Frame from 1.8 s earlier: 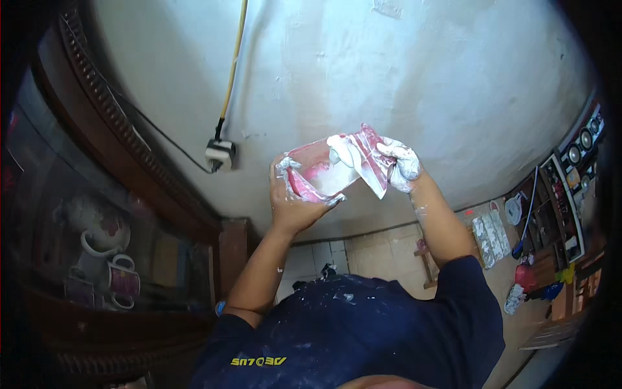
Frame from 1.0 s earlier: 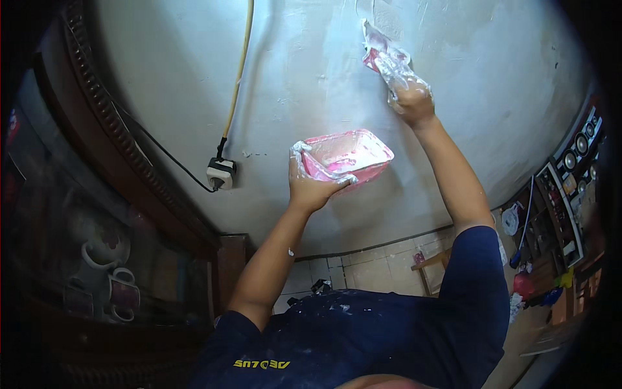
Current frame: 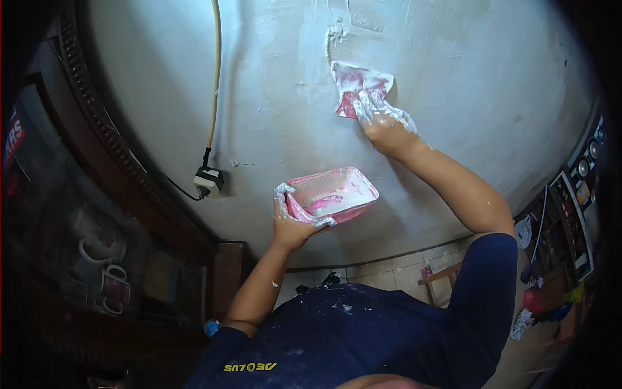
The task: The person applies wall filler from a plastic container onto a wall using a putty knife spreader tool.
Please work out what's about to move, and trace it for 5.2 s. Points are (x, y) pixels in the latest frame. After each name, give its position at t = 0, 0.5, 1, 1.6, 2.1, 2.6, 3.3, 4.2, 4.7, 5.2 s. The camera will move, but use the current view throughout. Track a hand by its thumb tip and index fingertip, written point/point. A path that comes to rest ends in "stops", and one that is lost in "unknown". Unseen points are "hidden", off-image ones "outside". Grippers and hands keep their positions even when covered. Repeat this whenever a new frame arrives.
pink plastic filler container: (330, 195) (337, 195) (336, 215) (328, 269) (350, 235) (343, 200) (289, 179) (286, 184) (290, 180) (285, 181)
red putty spreader: (360, 88) (384, 140) (355, 219) (356, 276) (381, 227) (383, 185) (337, 23) (321, 72) (324, 14) outside
left hand: (328, 219)/(293, 189) (341, 221)/(299, 187) (336, 245)/(310, 201) (327, 292)/(312, 253) (354, 261)/(327, 224) (353, 224)/(317, 188) (285, 209)/(263, 165) (280, 213)/(264, 166) (288, 207)/(270, 165) (280, 210)/(263, 168)
right hand: (373, 122)/(361, 107) (405, 136)/(398, 132) (371, 229)/(370, 216) (362, 284)/(362, 273) (393, 229)/(386, 224) (392, 192)/(388, 187) (346, 29)/(347, 24) (316, 97)/(317, 97) (319, 46)/(321, 47) outside

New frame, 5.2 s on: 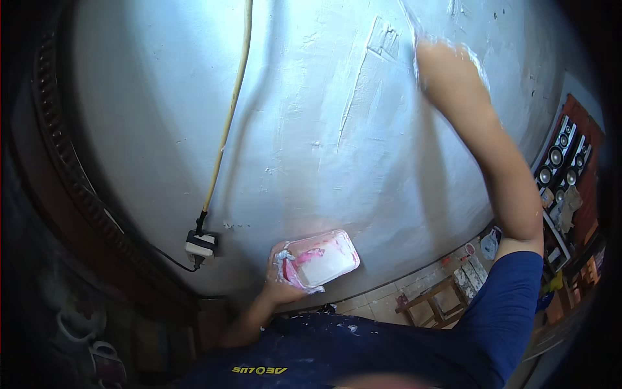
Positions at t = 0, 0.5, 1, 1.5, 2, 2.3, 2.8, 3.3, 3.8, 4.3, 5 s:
pink plastic filler container: (321, 259) (323, 257) (320, 261) (321, 260) (322, 256) (331, 260) (368, 255) (386, 270) (380, 285) (376, 294) (353, 291)
red putty spreader: (412, 31) (374, 131) (349, 177) (338, 143) (404, 57) (399, 143) (413, 168) (419, 98) (460, 42) (430, 166) (419, 74)
left hand: (321, 289)/(292, 245) (320, 284)/(295, 242) (320, 287)/(296, 246) (320, 287)/(294, 247) (321, 282)/(293, 243) (332, 286)/(303, 247) (372, 279)/(342, 247) (392, 292)/(361, 269) (387, 306)/(356, 287) (382, 314)/(350, 294) (358, 314)/(322, 288)
right hand: (425, 60)/(425, 61) (389, 166)/(386, 163) (360, 204)/(358, 197) (341, 173)/(336, 170) (402, 81)/(402, 76) (413, 174)/(408, 163) (423, 190)/(419, 186) (410, 126)/(408, 121) (456, 60)/(454, 65) (454, 188)/(448, 182) (426, 102)/(425, 105)

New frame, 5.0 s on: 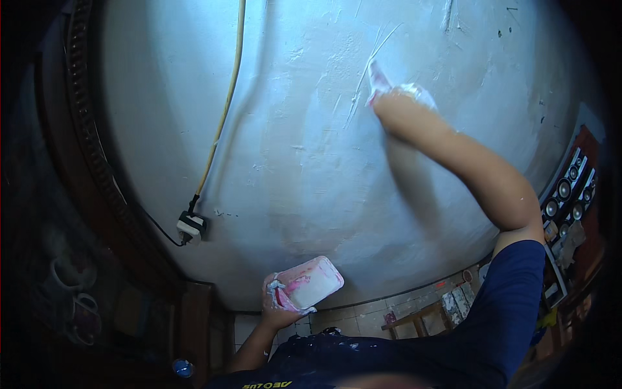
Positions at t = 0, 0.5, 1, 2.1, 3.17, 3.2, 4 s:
pink plastic filler container: (309, 284) (290, 298) (270, 314) (258, 294) (249, 287) (249, 287) (272, 294)
red putty spreader: (379, 82) (371, 38) (333, 201) (297, 303) (297, 296) (299, 294) (306, 303)
left hand: (311, 308)/(280, 275) (295, 321)/(265, 288) (277, 337)/(242, 307) (273, 314)/(236, 287) (263, 304)/(225, 282) (263, 304)/(225, 281) (281, 314)/(254, 294)
right hand: (383, 108)/(385, 111) (379, 66)/(381, 63) (351, 202)/(354, 199) (317, 319)/(305, 310) (321, 305)/(304, 297) (325, 305)/(308, 298) (322, 306)/(316, 299)

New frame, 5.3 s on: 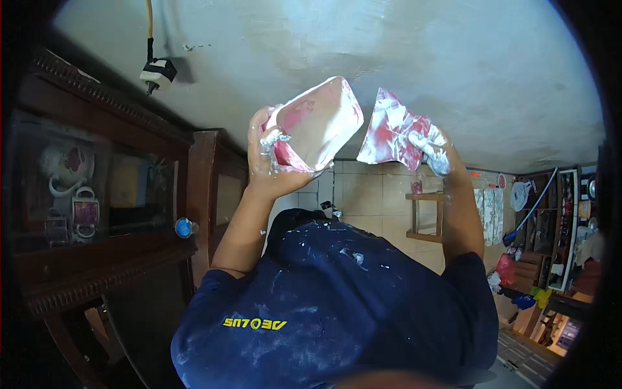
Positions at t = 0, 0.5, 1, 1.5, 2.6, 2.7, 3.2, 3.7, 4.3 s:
pink plastic filler container: (315, 124) (334, 151) (342, 162) (343, 165) (320, 9) outside (189, 63) (187, 111) (201, 124)
red putty spreader: (393, 132) (394, 153) (386, 168) (367, 193) hidden hidden hidden hidden hidden
left hand: (331, 160)/(283, 110) (330, 183)/(317, 161) (333, 192)/(335, 176) (337, 196)/(340, 171) (303, 48)/outside (257, 14)/outside (184, 93)/(157, 50) (183, 133)/(162, 92) (195, 148)/(176, 104)
right hand: (412, 136)/(403, 126) (405, 144)/(403, 141) (392, 156)/(396, 157) (368, 175)/(363, 174) unknown

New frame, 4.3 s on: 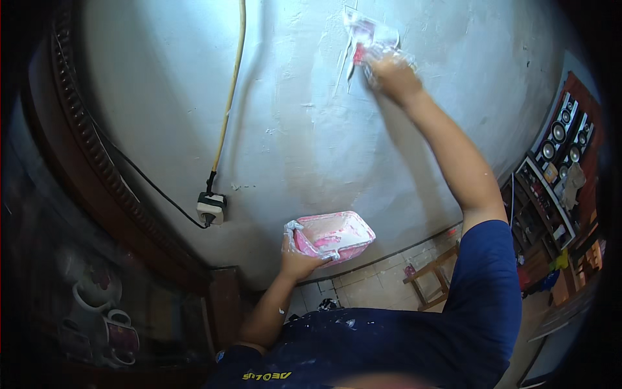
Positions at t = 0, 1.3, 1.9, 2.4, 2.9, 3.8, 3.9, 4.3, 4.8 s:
red putty spreader: (368, 36) (357, 73) (370, 14) (386, 15) (377, 133) (403, 54) (381, 132) (414, 19) (367, 84)
left hand: (332, 254)/(301, 228) (331, 257)/(296, 232) (336, 260)/(301, 237) (333, 258)/(299, 233) (333, 258)/(298, 235) (343, 251)/(309, 227) (342, 255)/(310, 231) (344, 252)/(312, 229) (336, 256)/(314, 237)
right hand: (371, 71)/(364, 58) (359, 106)/(350, 97) (382, 44)/(377, 39) (404, 38)/(400, 21) (401, 154)/(390, 142) (409, 86)/(403, 74) (391, 157)/(386, 151) (421, 34)/(419, 19) (388, 108)/(379, 94)

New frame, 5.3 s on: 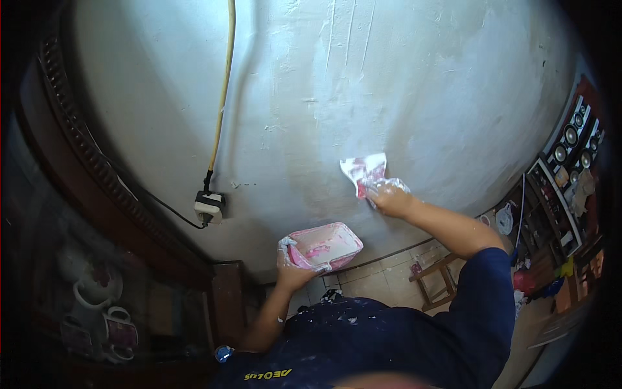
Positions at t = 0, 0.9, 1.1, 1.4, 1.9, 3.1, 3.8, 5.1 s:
pink plastic filler container: (325, 247) (317, 243) (309, 250) (309, 252) (297, 256) (283, 270) (293, 249) (337, 226)
red putty spreader: (364, 173) (340, 172) (324, 52) (332, 54) outside (315, 205) (346, 234) (378, 210)
left hand: (327, 264)/(295, 238) (321, 261)/(284, 232) (313, 267)/(277, 243) (312, 272)/(278, 246) (302, 272)/(270, 247) (286, 285)/(255, 263) (303, 270)/(275, 239) (340, 246)/(317, 214)
right hand: (374, 197)/(365, 187) (353, 193)/(342, 185) (349, 85)/(347, 66) (338, 93)/(332, 85) (324, 31)/(317, 10) (332, 222)/(319, 204) (357, 240)/(366, 242) (392, 212)/(393, 207)

